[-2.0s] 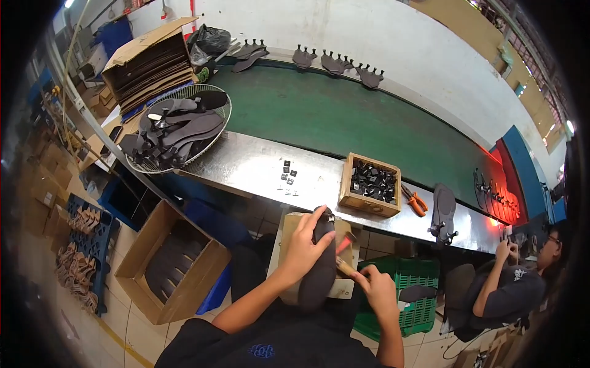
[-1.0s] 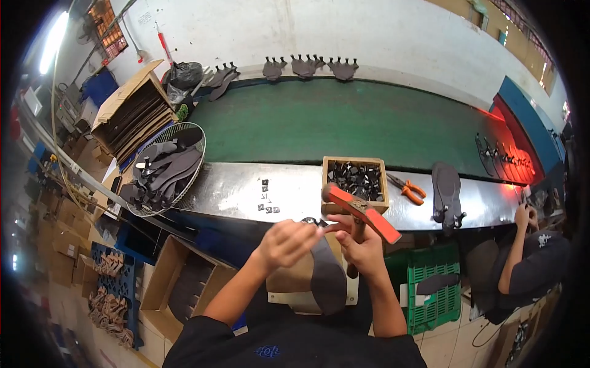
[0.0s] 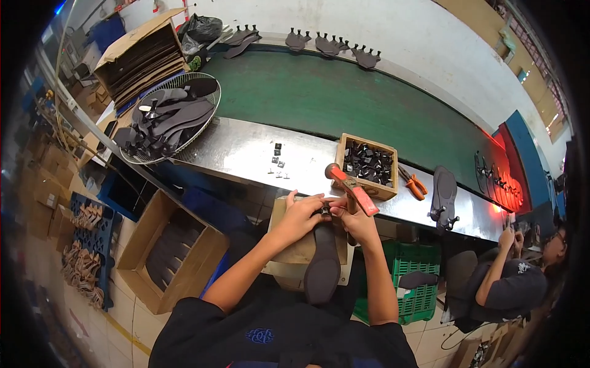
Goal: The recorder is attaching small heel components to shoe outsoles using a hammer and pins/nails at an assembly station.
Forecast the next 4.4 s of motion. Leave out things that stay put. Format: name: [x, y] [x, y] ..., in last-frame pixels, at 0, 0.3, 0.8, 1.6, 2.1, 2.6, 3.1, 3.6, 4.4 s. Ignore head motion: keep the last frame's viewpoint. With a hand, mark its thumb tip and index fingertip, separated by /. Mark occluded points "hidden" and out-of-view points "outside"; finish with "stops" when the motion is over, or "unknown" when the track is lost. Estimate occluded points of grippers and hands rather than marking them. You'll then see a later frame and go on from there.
red-headed hammer with wooden handle: [352, 193] [352, 197] [352, 202] [350, 216] [406, 225] [388, 209] [325, 242] stops
dark heeled outsole: [324, 256] [324, 255] [324, 257] [324, 260] [324, 255] [324, 255] [317, 330] [321, 346] [391, 312]
small black heel tip: [325, 209] [325, 209] [324, 209] [325, 210] [327, 209] [326, 208] [331, 291] [335, 311] [421, 275]
left hand: [325, 218]/[327, 206] [327, 218]/[326, 209] [325, 220]/[327, 209] [329, 219]/[331, 208] [327, 229]/[313, 184] [322, 229]/[322, 202] [329, 304]/[331, 311] [329, 324]/[336, 338] [415, 285]/[417, 271]
right hand: [331, 209]/[332, 202] [332, 209]/[331, 206] [332, 213]/[331, 208] [352, 239]/[353, 215] [378, 248]/[384, 219] [375, 236]/[377, 213] [334, 261]/[324, 244] [356, 303]/[321, 312] [409, 312]/[397, 295]

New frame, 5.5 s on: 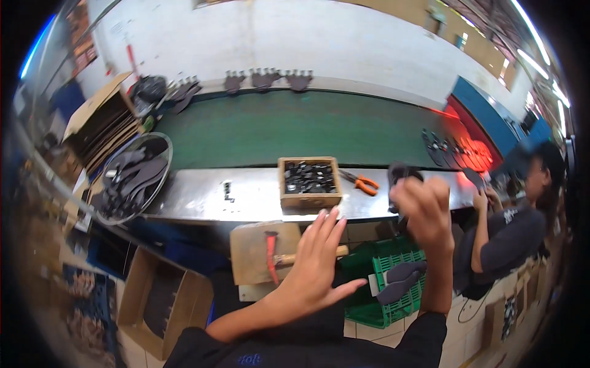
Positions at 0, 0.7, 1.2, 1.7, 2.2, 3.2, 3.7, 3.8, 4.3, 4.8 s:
red-headed hammer with wooden handle: [288, 259] [365, 259] [355, 249] [315, 221] [282, 220] [301, 230] [307, 241] [281, 239] [316, 226] [280, 261]
dark heeled outsole: hidden [265, 272] [272, 264] [270, 263] [283, 280] [283, 280] [285, 281] [284, 280] [289, 300] [279, 338]
small black heel tip: hidden hidden [259, 201] [282, 233] [270, 238] [274, 236] [275, 236] [272, 234] [281, 269] [284, 301]
left hand: [355, 273]/[352, 230] [268, 230]/[255, 214] [256, 211]/[254, 207] [275, 233]/[265, 218] [277, 242]/[269, 233] [277, 243]/[276, 232] [282, 255]/[249, 211] [280, 253]/[245, 209] [279, 281]/[282, 273] [283, 314]/[297, 331]
right hand: [408, 211]/[403, 196] [354, 276]/[364, 272] [331, 257]/[323, 255] [289, 238]/[290, 224] [279, 235]/[277, 228] [302, 260]/[302, 237] [302, 270]/[300, 243] [289, 263]/[285, 239] [312, 256]/[307, 231] [289, 297]/[275, 299]

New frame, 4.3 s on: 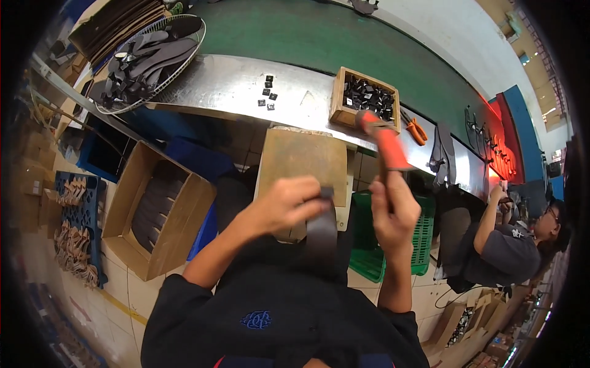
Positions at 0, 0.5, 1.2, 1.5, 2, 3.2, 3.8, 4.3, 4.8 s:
red-headed hammer with wooden handle: [387, 152] [317, 181] [317, 181] [317, 181] [317, 181] [408, 219] [379, 139] [381, 122] [326, 130]
dark heeled outsole: [322, 232] [322, 287] [324, 322] [288, 239] [453, 155] stops
dark heeled outsole: hidden hidden hidden hidden hidden [301, 182] [301, 182] [297, 186] [306, 201]
small black heel tip: [326, 192] [339, 239] [366, 294] [286, 169] [466, 186] hidden hidden hidden hidden
small black heel tip: hidden hidden hidden hidden hidden hidden [327, 118] [343, 132] [330, 137]
left hand: [321, 207]/[325, 198] [335, 257]/[341, 278] [355, 308]/[343, 334] [295, 191]/[309, 207] [128, 64]/[104, 67] [284, 115]/[280, 101] [312, 129]/[320, 119] [313, 131]/[308, 116] [313, 155]/[313, 141]
right hand: [372, 186]/[383, 155] [357, 237]/[325, 233] [367, 309]/[354, 285] [397, 207]/[392, 176] [465, 181]/[467, 183] [383, 230]/[381, 227] [353, 149]/[350, 131] [349, 142]/[349, 135] [324, 149]/[328, 140]

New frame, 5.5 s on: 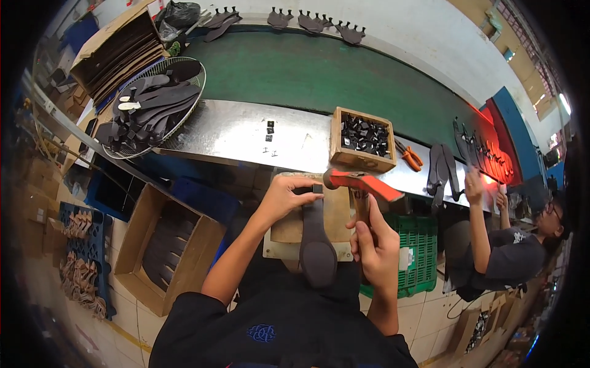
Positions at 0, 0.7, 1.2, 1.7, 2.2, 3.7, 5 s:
red-headed hammer with wooden handle: [361, 191] [347, 192] [383, 183] [332, 217] [332, 217] [332, 217] [411, 213]
dark heeled outsole: [316, 237] [318, 236] [323, 255] [333, 331] [316, 321] [437, 169] [437, 169]
dark heeled outsole: hidden hidden hidden hidden hidden [331, 226] [314, 224]
small black heel tip: [317, 189] [316, 187] [327, 221] [351, 282] [359, 269] hidden hidden
left hand: [318, 198]/[320, 185] [316, 208]/[292, 154] [319, 235]/[321, 225] [348, 295]/[351, 310] [352, 279]/[356, 295] [344, 243]/[348, 214] [309, 182]/[316, 176]
right hand: [359, 223]/[364, 195] [349, 228]/[357, 200] [372, 214]/[379, 186] [370, 275]/[334, 275] [380, 271]/[351, 262] [327, 231]/[337, 211] [389, 214]/[379, 207]

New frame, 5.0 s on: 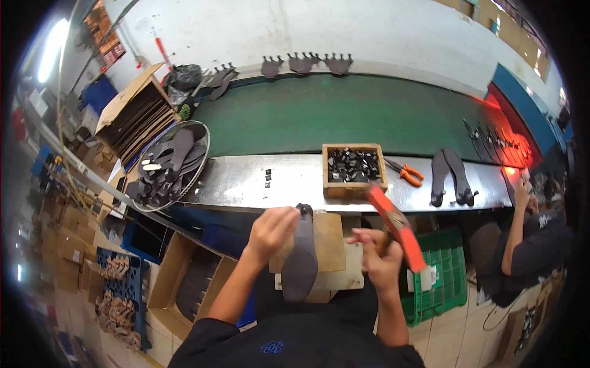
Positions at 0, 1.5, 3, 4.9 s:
red-headed hammer with wooden handle: [394, 232] [316, 208] [378, 211] [319, 244]
dark heeled outsole: [301, 255] [321, 266] [315, 265] [287, 293]
small black heel tip: [301, 210] [310, 218] [307, 220] [257, 240]
left hand: [293, 219]/[295, 212] [309, 225]/[309, 214] [313, 235]/[284, 197] [264, 248]/[280, 257]
right hand: [365, 237]/[357, 232] [318, 221]/[316, 212] [356, 259]/[360, 218] [369, 247]/[365, 237]

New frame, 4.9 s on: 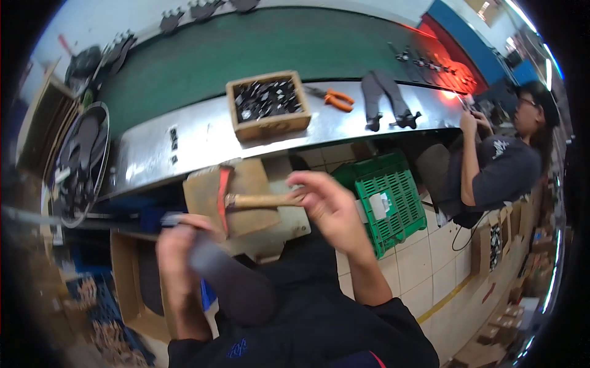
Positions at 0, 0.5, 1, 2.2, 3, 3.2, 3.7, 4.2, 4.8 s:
red-headed hammer with wooden handle: [244, 201] [244, 201] [272, 208] [289, 168] [276, 139] [254, 120] [243, 154] [236, 168] [254, 171]
dark heeled outsole: [224, 274] [399, 99] stops
dark heeled outsole: hidden hidden [207, 212] [226, 216] [230, 209] [234, 203] [252, 225] [255, 229] [255, 232]
small black heel tip: [174, 159] [174, 159] [174, 159] [168, 170] [234, 171] [224, 146] [225, 178] stops
left hand: [180, 228]/[203, 233] [76, 174]/[57, 184] [217, 223]/[218, 196] [179, 166]/[177, 161] [218, 167]/[204, 155] [226, 151]/[222, 145] [234, 181]/[229, 167] [233, 184]/[230, 171] [236, 186]/[235, 173]
right hand: [308, 195]/[300, 183] [396, 98]/[392, 105] [281, 267]/[252, 209] [270, 183]/[259, 174] [242, 176]/[244, 168] [235, 152]/[235, 143] [238, 177]/[236, 166] [234, 188]/[229, 173] [244, 201]/[238, 184]

